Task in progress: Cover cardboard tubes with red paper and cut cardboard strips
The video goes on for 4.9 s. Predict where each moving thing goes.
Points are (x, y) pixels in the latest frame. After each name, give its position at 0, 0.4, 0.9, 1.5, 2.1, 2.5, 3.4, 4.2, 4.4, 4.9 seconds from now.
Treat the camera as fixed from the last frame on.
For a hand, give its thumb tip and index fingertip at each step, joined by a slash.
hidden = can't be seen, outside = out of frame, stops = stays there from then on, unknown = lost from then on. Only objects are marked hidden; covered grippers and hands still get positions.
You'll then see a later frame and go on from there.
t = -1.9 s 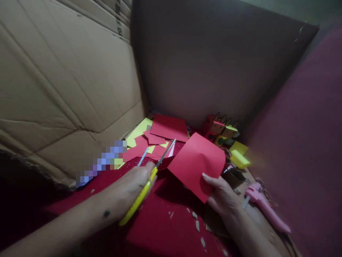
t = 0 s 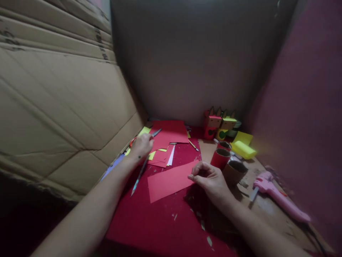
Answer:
red paper strip: (172, 181) (172, 181) (172, 181) (172, 181) (172, 181) (172, 181) (172, 181) (172, 181) (178, 177) (179, 148)
left hand: (155, 140)/(156, 141) (190, 170)/(192, 172) (191, 175)/(188, 180) (192, 168)/(188, 175) (193, 178)/(188, 185) (190, 172)/(184, 178) (189, 168)/(183, 175) (182, 168)/(174, 170) (180, 184)/(176, 170) (175, 148)/(171, 149)
right hand: (188, 176)/(195, 176) (187, 176)/(196, 174) (186, 179)/(197, 181) (184, 185)/(198, 183) (186, 183)/(197, 183) (184, 187)/(197, 186) (187, 179)/(200, 183) (196, 169)/(189, 167) (188, 178)/(183, 176) (191, 175)/(185, 172)

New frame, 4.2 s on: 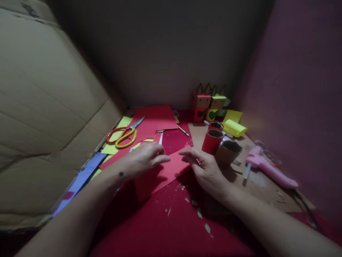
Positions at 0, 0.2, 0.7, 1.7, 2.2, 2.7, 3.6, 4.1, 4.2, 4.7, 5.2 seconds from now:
red paper strip: (165, 173) (168, 169) (165, 136) (162, 142) (163, 143) (165, 152) (170, 173) (170, 158) (169, 158) (174, 156) (178, 153)
bare brown cardboard tube: (228, 153) (228, 153) (228, 153) (237, 159) (189, 139) (189, 159) (190, 170) (176, 132) (176, 133) (174, 140) (178, 143)
left hand: (171, 159)/(162, 162) (171, 175)/(165, 160) (159, 136)/(155, 138) (164, 140)/(150, 144) (159, 141)/(152, 146) unknown
right hand: (187, 157)/(179, 156) (180, 167)/(173, 166) (182, 164)/(174, 162) (235, 156)/(235, 154) (198, 146)/(194, 140) (196, 147)/(192, 146) (188, 152)/(184, 154) (184, 174)/(180, 156) (180, 168)/(177, 158) (187, 155)/(189, 157) (190, 151)/(195, 155)

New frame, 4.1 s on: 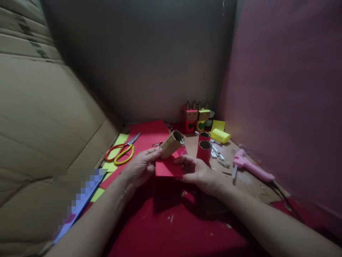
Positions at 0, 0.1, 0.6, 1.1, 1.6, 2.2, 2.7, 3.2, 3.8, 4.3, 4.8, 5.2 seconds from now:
red paper strip: (169, 166) (168, 167) (171, 164) (175, 162) (178, 161) (177, 163) (177, 162) stops
bare brown cardboard tube: (172, 144) (172, 145) (170, 151) (174, 154) (178, 150) (177, 153) (177, 152) (176, 151) stops
left hand: (164, 152)/(167, 152) (165, 152)/(168, 152) (166, 156)/(165, 157) (168, 157)/(164, 167) (172, 164)/(172, 165) (171, 161)/(165, 173) (174, 165)/(173, 164) (173, 163)/(174, 157) (175, 164)/(175, 155) (173, 159)/(173, 155) stops
right hand: (182, 179)/(177, 164) (178, 174)/(175, 166) (183, 163)/(184, 164) (185, 159)/(189, 162) (186, 158)/(188, 146) (184, 158)/(185, 157) (185, 158)/(187, 157) (184, 158)/(186, 159) stops

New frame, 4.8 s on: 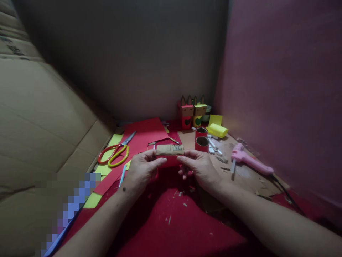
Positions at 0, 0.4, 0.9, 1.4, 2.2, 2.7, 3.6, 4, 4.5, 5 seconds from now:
red and yellow handled scissors: (119, 150) (119, 150) (119, 150) (119, 150) (119, 150) (119, 150) (119, 150) (119, 150) (117, 150) (130, 177)
red paper strip: (170, 160) (170, 160) (170, 158) (170, 159) (172, 158) (174, 158) (175, 158) (152, 167) (151, 167) (158, 162)
left hand: (169, 159)/(169, 154) (168, 159)/(167, 154) (168, 158)/(168, 154) (170, 159)/(170, 155) (171, 161)/(171, 159) (174, 164)/(173, 155) (164, 161)/(168, 159) (107, 163)/(110, 156) (118, 152)/(112, 149) (131, 197)/(134, 180)
right hand: (177, 157)/(177, 158) (178, 157)/(179, 158) (178, 156)/(175, 153) (176, 159)/(171, 155) (179, 155)/(173, 151) (182, 155)/(177, 152) (183, 157)/(183, 151) (182, 160)/(181, 155) (185, 159)/(183, 153) (185, 156)/(185, 152)

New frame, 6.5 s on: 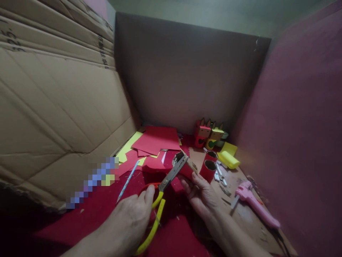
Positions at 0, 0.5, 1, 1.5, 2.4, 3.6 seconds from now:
red and yellow handled scissors: (160, 194) (143, 150) (141, 146) (137, 148) stops
red paper strip: (160, 167) (164, 168) (162, 168) (178, 173) (176, 175) (173, 184)
left hand: (142, 210)/(152, 192) (139, 165)/(137, 161) (143, 147)/(141, 146) (173, 169)/(175, 169) (174, 165)/(172, 178) unknown
right hand: (192, 173)/(193, 169) (190, 173)/(191, 169) (191, 174)/(186, 166) (186, 175)/(184, 166) (184, 173)/(181, 167) (257, 210)/(254, 194)

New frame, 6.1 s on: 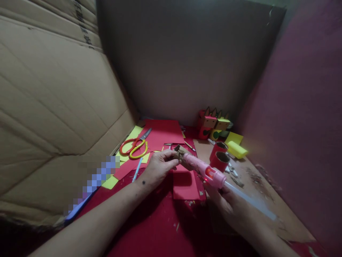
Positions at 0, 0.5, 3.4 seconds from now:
bare brown cardboard tube: (183, 156) (183, 157) (178, 149)
left hand: (180, 162)/(185, 160) (181, 162)/(184, 160) (174, 153)/(176, 151)

